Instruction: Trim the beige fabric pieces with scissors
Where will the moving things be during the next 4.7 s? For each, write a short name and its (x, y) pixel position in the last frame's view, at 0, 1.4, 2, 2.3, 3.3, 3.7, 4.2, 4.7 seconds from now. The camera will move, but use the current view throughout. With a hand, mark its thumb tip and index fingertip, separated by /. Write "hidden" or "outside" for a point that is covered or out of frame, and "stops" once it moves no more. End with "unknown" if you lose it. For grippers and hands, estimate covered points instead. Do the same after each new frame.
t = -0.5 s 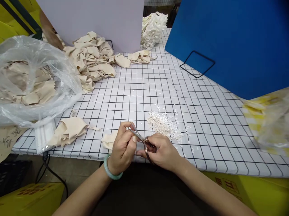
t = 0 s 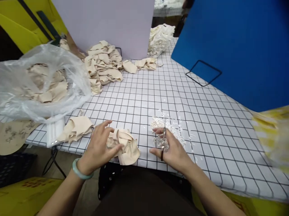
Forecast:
metal scissors with copper handles: (163, 142) (133, 115) (133, 117) (139, 115) (117, 125) (122, 116) (137, 135) (143, 141)
beige fabric piece with straps: (77, 128) (69, 130) (120, 123) (111, 126) (100, 143) (102, 143) (124, 129) (120, 128)
left hand: (123, 144)/(120, 134) (95, 125)/(96, 123) (110, 119)/(116, 113) (115, 114)/(110, 118) (102, 118)/(107, 129) (102, 116)/(112, 125) (121, 131)/(128, 140) (130, 135)/(136, 143)
right hand: (147, 148)/(152, 134) (126, 122)/(133, 120) (126, 123)/(133, 119) (128, 122)/(134, 117) (102, 129)/(111, 126) (105, 123)/(114, 120) (128, 148)/(139, 142) (133, 151)/(148, 151)

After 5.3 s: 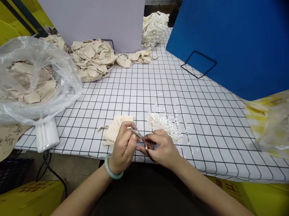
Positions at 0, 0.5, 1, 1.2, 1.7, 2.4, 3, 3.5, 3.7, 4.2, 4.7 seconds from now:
metal scissors with copper handles: (144, 139) (182, 132) (100, 130) (75, 131) (60, 128) (67, 132) (105, 138) (125, 141) (127, 141) (131, 140) (159, 139)
beige fabric piece with straps: (116, 128) (123, 130) (112, 133) (93, 137) (104, 122) (100, 129) (110, 146) (120, 140) (122, 140) (125, 139) (121, 132)
left hand: (134, 134)/(139, 143) (139, 141)/(140, 143) (88, 117)/(87, 117) (35, 132)/(33, 133) (104, 137)/(107, 132) (98, 134)/(108, 139) (106, 130)/(113, 136) (117, 134)/(123, 140) (119, 134)/(125, 140) (125, 134)/(130, 141) (145, 133)/(146, 141)
right hand: (135, 147)/(150, 149) (163, 136)/(170, 133) (113, 128)/(121, 118) (100, 128)/(105, 121) (107, 121)/(108, 115) (107, 130)/(108, 123) (112, 144)/(119, 136) (119, 152)/(137, 149) (120, 152)/(138, 149) (123, 149)/(142, 150) (148, 142)/(160, 149)

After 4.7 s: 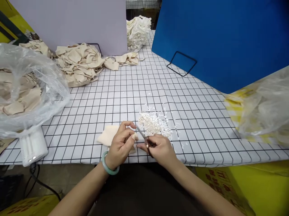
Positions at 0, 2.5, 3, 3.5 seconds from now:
metal scissors with copper handles: (145, 139) hidden hidden (127, 143)
bunch of beige fabric pieces: (16, 95) (15, 111) (2, 111) outside
left hand: (133, 134)/(136, 142) (14, 112)/outside unknown
right hand: (138, 143)/(151, 148) (7, 102)/(8, 97) outside outside

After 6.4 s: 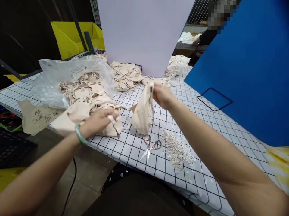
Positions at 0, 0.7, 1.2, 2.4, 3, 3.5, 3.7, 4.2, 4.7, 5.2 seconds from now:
metal scissors with copper handles: (150, 148) (150, 148) (150, 148) (150, 148) (150, 148) (150, 148) (150, 148) (150, 148) (150, 152) (163, 138)
beige fabric piece with straps: (144, 111) (134, 123) (137, 123) (135, 127) (146, 117) (132, 120) (126, 121) (128, 106) (133, 117) (138, 122)
right hand: (153, 82)/(148, 85) (132, 113)/(132, 121) (139, 127)/(137, 126) (132, 140)/(132, 132) (150, 115)/(146, 110) (142, 101)/(138, 103) (134, 106)/(128, 100) (146, 114)/(140, 109) (152, 139)/(151, 147) (166, 144)/(159, 136)

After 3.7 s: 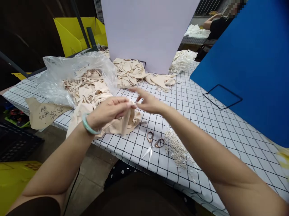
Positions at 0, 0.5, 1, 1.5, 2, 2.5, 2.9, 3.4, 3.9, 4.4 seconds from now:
metal scissors with copper handles: (152, 145) (152, 145) (153, 150) (166, 136) (157, 134) (163, 143) (168, 155) (169, 156) (172, 158) (185, 160)
beige fabric piece with straps: (128, 119) (130, 104) (135, 115) (140, 119) (144, 119) (143, 121) (146, 125) (148, 126) (149, 126) (151, 126)
left hand: (132, 103)/(132, 111) (114, 112)/(117, 118) (135, 130)/(138, 133) (148, 137)/(151, 145) (145, 135)/(149, 141) (151, 134)/(155, 144) (161, 143)/(162, 154) (163, 146)/(166, 157) (167, 148)/(169, 157) (176, 149)/(175, 158)
right hand: (136, 103)/(130, 98) (148, 111)/(143, 106) (155, 137)/(153, 145) (168, 142)/(162, 134) (145, 138)/(149, 133) (153, 154)/(160, 147) (159, 162)/(172, 167) (159, 162)/(174, 169) (163, 161)/(176, 171) (176, 160)/(185, 170)

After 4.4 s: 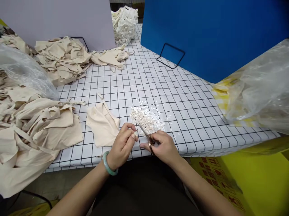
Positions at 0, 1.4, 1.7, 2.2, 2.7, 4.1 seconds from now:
metal scissors with copper handles: (148, 139) (95, 102) (98, 128) (79, 139) (88, 151) (119, 148)
beige fabric piece with straps: (103, 124) (95, 126) (81, 130) (82, 133) (79, 137) (90, 137)
left hand: (135, 134)/(138, 143) (121, 142)/(125, 143) (104, 128)/(113, 126) (92, 143)/(102, 140) (84, 138)/(95, 143) (112, 145)/(119, 151)
right hand: (141, 143)/(153, 145) (111, 103)/(109, 100) (117, 127)/(118, 123) (102, 135)/(99, 130) (89, 155)/(99, 147) (114, 160)/(133, 155)

